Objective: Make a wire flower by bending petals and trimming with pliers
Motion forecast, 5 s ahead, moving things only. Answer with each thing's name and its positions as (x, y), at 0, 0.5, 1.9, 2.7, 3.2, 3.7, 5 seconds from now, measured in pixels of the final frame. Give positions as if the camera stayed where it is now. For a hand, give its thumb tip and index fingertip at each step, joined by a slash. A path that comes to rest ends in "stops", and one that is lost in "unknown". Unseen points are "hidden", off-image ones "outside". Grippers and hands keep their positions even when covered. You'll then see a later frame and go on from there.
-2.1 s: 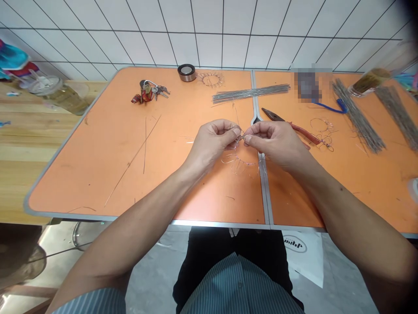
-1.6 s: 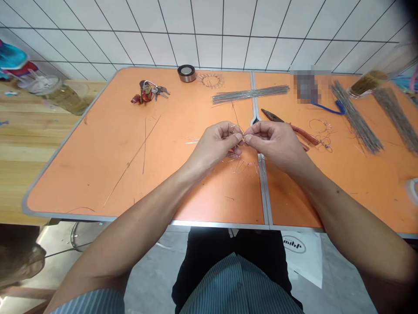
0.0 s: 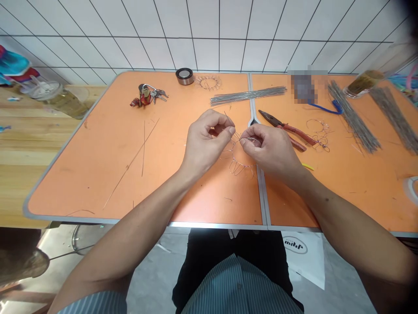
wire flower with looped petals: (240, 158) (243, 155) (238, 170) (236, 162) (237, 161) (238, 163) (239, 166)
short thin wire piece: (235, 132) (239, 133) (245, 131) (246, 134) (244, 136) (243, 139) (263, 120)
left hand: (236, 129)/(233, 133) (236, 134)/(238, 140) (249, 145)/(242, 153) (240, 133)/(237, 142) (241, 134)/(240, 141) (241, 134)/(236, 144) (249, 139)/(236, 146)
right hand: (244, 141)/(243, 146) (246, 139)/(245, 142) (246, 136)/(248, 137) (252, 133)/(253, 137) (246, 140)/(248, 146) (246, 141)/(249, 148) (259, 115)/(264, 121)

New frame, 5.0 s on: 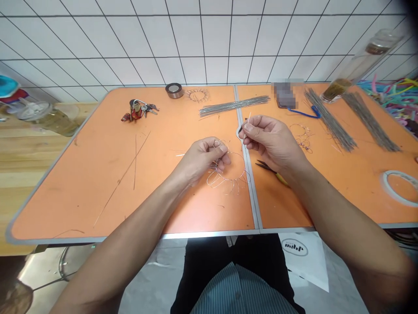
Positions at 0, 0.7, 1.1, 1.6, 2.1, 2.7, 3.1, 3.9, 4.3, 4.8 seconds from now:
wire flower with looped petals: (227, 173) (223, 183) stops
short thin wire piece: (244, 129) (240, 137) (236, 141) (232, 144) (235, 141) (234, 146) (231, 149) (224, 147) (224, 144) (227, 147)
left hand: (234, 146)/(223, 154) (227, 154)/(225, 152) (236, 150)/(234, 154) (232, 148)/(227, 155) (233, 153)/(223, 158) (233, 151)/(232, 156) (233, 152)/(228, 153) (222, 136)/(217, 137) (220, 133)/(213, 137) (229, 141)/(218, 141)
right hand: (239, 125)/(246, 129) (236, 127)/(243, 131) (236, 125)/(243, 130) (226, 136)/(238, 137) (225, 139)/(236, 141) (231, 136)/(238, 137) (227, 140)/(231, 140) (227, 148)/(231, 150) stops

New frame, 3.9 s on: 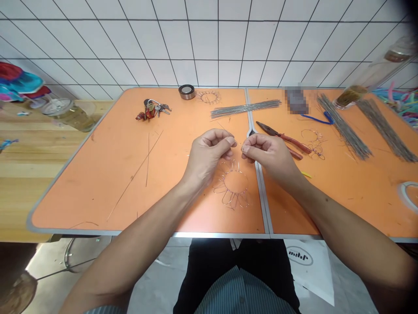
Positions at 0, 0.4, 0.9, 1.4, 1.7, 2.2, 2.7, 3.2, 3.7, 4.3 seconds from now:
left hand: (237, 139)/(232, 140) (236, 136)/(228, 140) (245, 144)/(233, 144) (242, 137)/(227, 139) (239, 136)/(226, 138) (239, 138)/(227, 140) (238, 139)/(228, 141) (240, 138)/(228, 140) (242, 139)/(231, 142) (233, 135)/(223, 138)
right hand: (242, 151)/(245, 153) (242, 151)/(244, 154) (243, 152)/(245, 156) (243, 142)/(241, 153) (243, 145)/(244, 148) (243, 148)/(243, 151) (243, 147)/(243, 150) (243, 149)/(243, 150) stops

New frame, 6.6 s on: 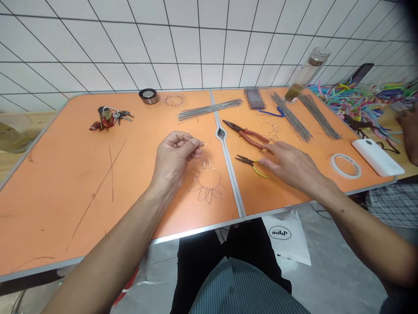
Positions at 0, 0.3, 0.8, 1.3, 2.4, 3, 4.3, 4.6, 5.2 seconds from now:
short thin wire piece: (203, 144) (200, 142) (191, 135) (182, 127) (216, 147) (186, 131) stops
red-handled pliers: (247, 134) (244, 132) (242, 126) (220, 132) (222, 125) (217, 139) (213, 147) stops
left hand: (200, 141)/(192, 141) (200, 139)/(189, 140) (191, 131)/(180, 134) (182, 124)/(171, 127) (210, 147)/(214, 153) (187, 128)/(185, 134) (185, 132)/(183, 137) stops
right hand: (261, 157)/(260, 148) (247, 139)/(248, 133) (248, 132)/(246, 125) (220, 142)/(218, 151) (216, 143)/(215, 136) (221, 149)/(218, 152) (220, 153)/(218, 158) (220, 154)/(219, 161) (219, 155)/(219, 162)

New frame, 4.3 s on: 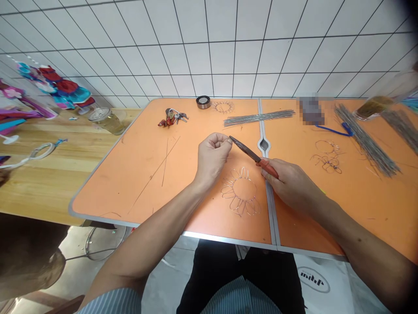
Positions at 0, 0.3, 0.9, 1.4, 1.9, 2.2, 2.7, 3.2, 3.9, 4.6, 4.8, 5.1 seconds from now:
wire flower with looped petals: (241, 192) (241, 192) (241, 192) (241, 192) (241, 192) (241, 192) (241, 192) (241, 192) (241, 192) (242, 189) (244, 187) (252, 186)
short thin wire piece: (231, 140) (231, 140) (230, 140) (231, 140) (236, 144) (242, 148) (250, 155) (257, 163) (268, 155) (254, 178) (254, 176) (258, 171)
red-handled pliers: (259, 161) (260, 161) (259, 163) (259, 163) (287, 146) (291, 152) (299, 161) stops
left hand: (232, 141)/(229, 145) (232, 141)/(229, 145) (232, 142)/(229, 147) (232, 142)/(229, 147) (238, 145)/(229, 149) (241, 148)/(232, 152) (250, 158)/(239, 162) (257, 166)/(249, 168) (247, 156)/(246, 156) (245, 165)/(244, 167) (248, 162)/(244, 164) (252, 164)/(250, 165)
right hand: (262, 168)/(257, 172) (261, 169)/(258, 176) (261, 170)/(258, 177) (260, 170)/(258, 178) (285, 155)/(284, 154) (289, 156)/(294, 157) (271, 154)/(266, 152) (258, 160)/(260, 164) (266, 149)/(272, 154) (257, 179)/(256, 183) (255, 177)/(256, 181) (257, 172)/(260, 175)

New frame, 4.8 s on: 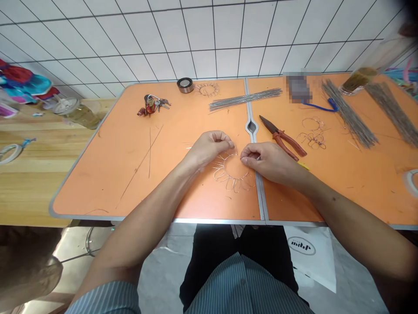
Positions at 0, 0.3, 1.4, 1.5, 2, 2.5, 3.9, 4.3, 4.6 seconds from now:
wire flower with looped petals: (233, 170) (240, 168) (237, 162) (237, 162) (237, 161) (237, 164) (239, 169) (239, 173) (239, 176)
short thin wire piece: (242, 158) (246, 152) (243, 142) (244, 142) (249, 138) (253, 135) (248, 146) stops
left hand: (235, 144)/(231, 147) (239, 146)/(237, 147) (241, 145)/(238, 147) (242, 144)/(238, 145) (242, 142)/(237, 145) (246, 142)/(241, 147) (245, 151)/(243, 154) (245, 155)/(244, 157) (246, 159)/(245, 161)
right hand: (244, 159)/(245, 163) (245, 153)/(248, 156) (253, 142)/(246, 144) (252, 141)/(250, 140) (251, 135)/(256, 133) (257, 126)/(261, 128) (249, 139)/(252, 142) (251, 142)/(251, 143) (250, 143)/(252, 144)

